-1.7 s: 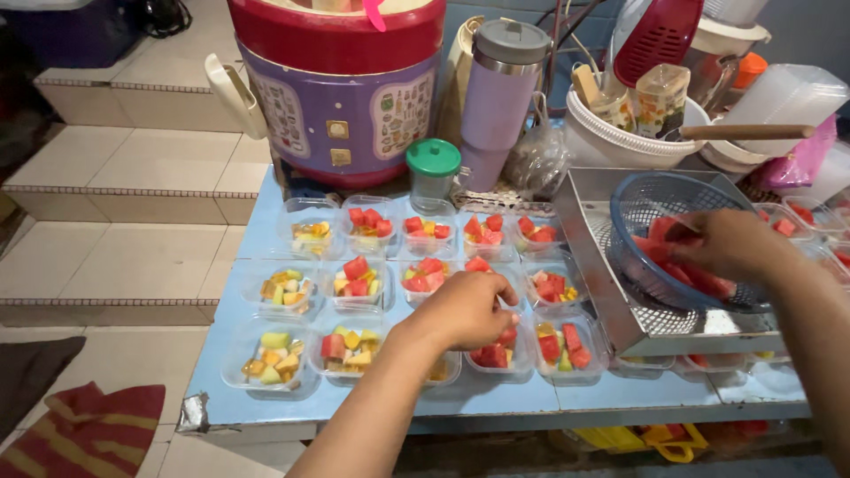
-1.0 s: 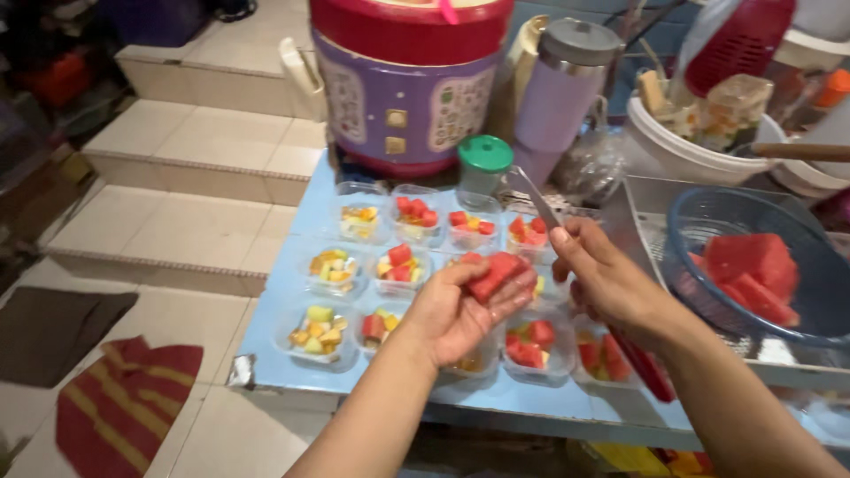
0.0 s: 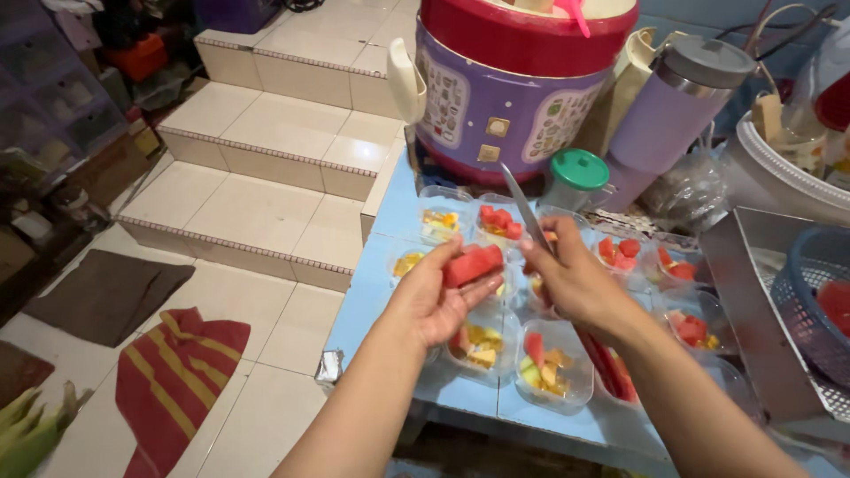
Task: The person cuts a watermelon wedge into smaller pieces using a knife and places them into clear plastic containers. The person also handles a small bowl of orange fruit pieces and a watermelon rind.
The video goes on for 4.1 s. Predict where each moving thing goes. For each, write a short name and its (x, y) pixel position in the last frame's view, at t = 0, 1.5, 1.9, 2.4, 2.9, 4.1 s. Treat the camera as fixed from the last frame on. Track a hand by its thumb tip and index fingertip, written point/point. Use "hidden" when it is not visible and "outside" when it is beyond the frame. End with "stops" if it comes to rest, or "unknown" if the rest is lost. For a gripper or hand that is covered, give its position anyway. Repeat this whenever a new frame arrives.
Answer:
red-handled knife: (563, 276) (537, 321) (447, 302) (484, 253) (588, 284) (427, 279)
small watermelon slice: (473, 266) (429, 295) (404, 314) (394, 308) (451, 298) (449, 286)
left hand: (463, 242)/(477, 250) (449, 297)/(437, 292) (414, 306)/(397, 291) (406, 300)/(390, 287) (444, 288)/(451, 278) (439, 284)/(454, 281)
right hand: (513, 253)/(521, 240) (496, 315)/(502, 310) (445, 354)/(448, 316) (474, 304)/(485, 278) (554, 256)/(554, 266) (454, 304)/(461, 293)

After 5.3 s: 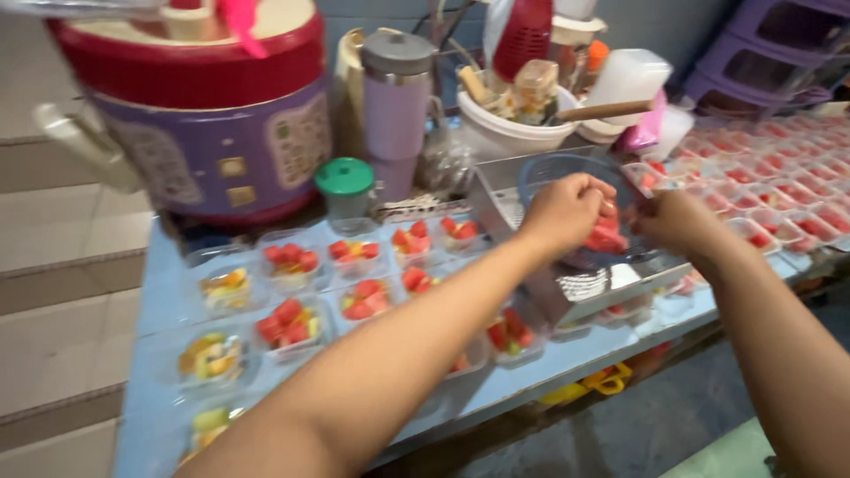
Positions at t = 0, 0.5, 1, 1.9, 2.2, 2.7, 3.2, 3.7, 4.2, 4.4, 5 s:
red-handled knife: (643, 195) (633, 195) (719, 190) (497, 232) (293, 267) (224, 270) (210, 286) (183, 272) (223, 230) (339, 206) (581, 205)
watermelon strip: hidden hidden (620, 199) (465, 242) (302, 285) (205, 283) (209, 279) (209, 265) (220, 271) stops
left hand: (596, 198)/(603, 199) (593, 192)/(593, 176) (638, 185)/(643, 185) (473, 223)/(480, 216) (295, 266)/(307, 263) (187, 284)/(189, 275) (189, 273)/(192, 264) (189, 271)/(192, 261) (164, 217)/(191, 215) (239, 210)/(244, 201) (435, 227)/(438, 220)
right hand: (635, 223)/(628, 219) (643, 238)/(646, 214) (687, 167)/(669, 172) (502, 221)/(473, 216) (304, 266)/(293, 266) (194, 254)/(211, 277) (178, 267)/(178, 266) (185, 270)/(191, 261) (226, 234)/(246, 237) (341, 228)/(358, 226) (582, 236)/(585, 228)

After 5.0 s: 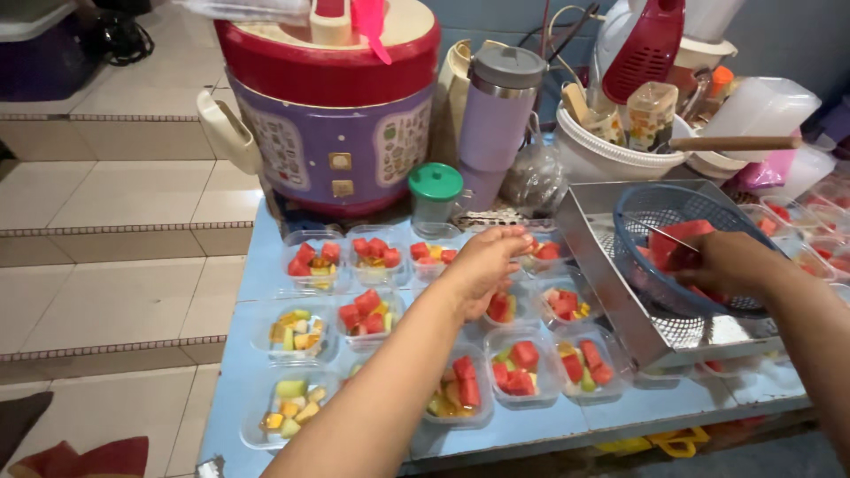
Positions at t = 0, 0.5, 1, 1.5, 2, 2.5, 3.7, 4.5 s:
red-handled knife: (680, 243) (710, 271) (675, 245) (735, 240) (809, 248) (805, 250) (532, 266) (333, 329)
short watermelon piece: hidden hidden hidden (638, 213) hidden hidden (497, 283) (289, 350)
left hand: (526, 241)/(527, 235) (584, 248)/(582, 241) (600, 253)/(599, 246) (615, 219)/(606, 195) (687, 232)/(684, 222) (665, 234)/(658, 229) (509, 257)/(512, 257) (295, 337)/(302, 333)
right hand: (677, 276)/(681, 268) (654, 251)/(641, 254) (634, 248)/(632, 260) (686, 227)/(652, 217) (779, 254)/(751, 248) (780, 264)/(787, 271) (537, 254)/(513, 249) (311, 312)/(309, 311)

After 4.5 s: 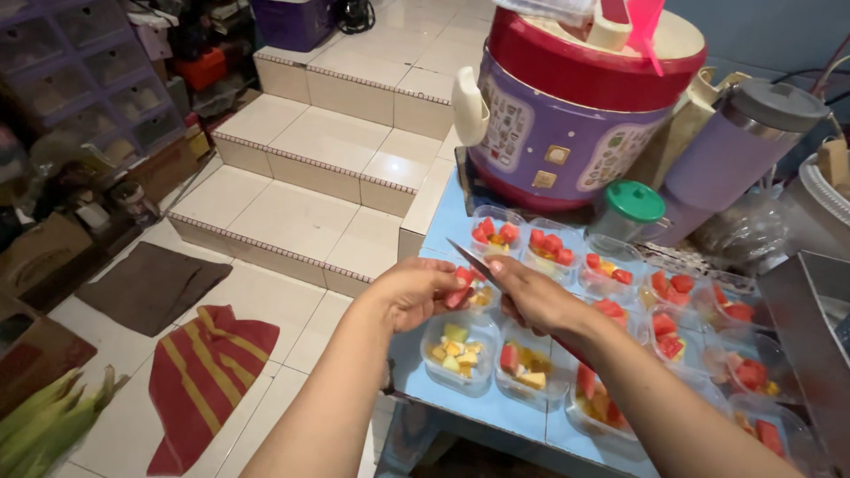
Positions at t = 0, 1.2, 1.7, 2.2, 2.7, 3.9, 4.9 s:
red-handled knife: (499, 283) (543, 286) outside outside outside outside outside
short watermelon piece: (462, 285) (477, 259) stops
left hand: (464, 278)/(468, 278) (479, 234)/(464, 225) (759, 285)/(745, 270) outside outside outside outside
right hand: (491, 260)/(480, 261) (528, 232)/(505, 247) outside outside outside outside outside

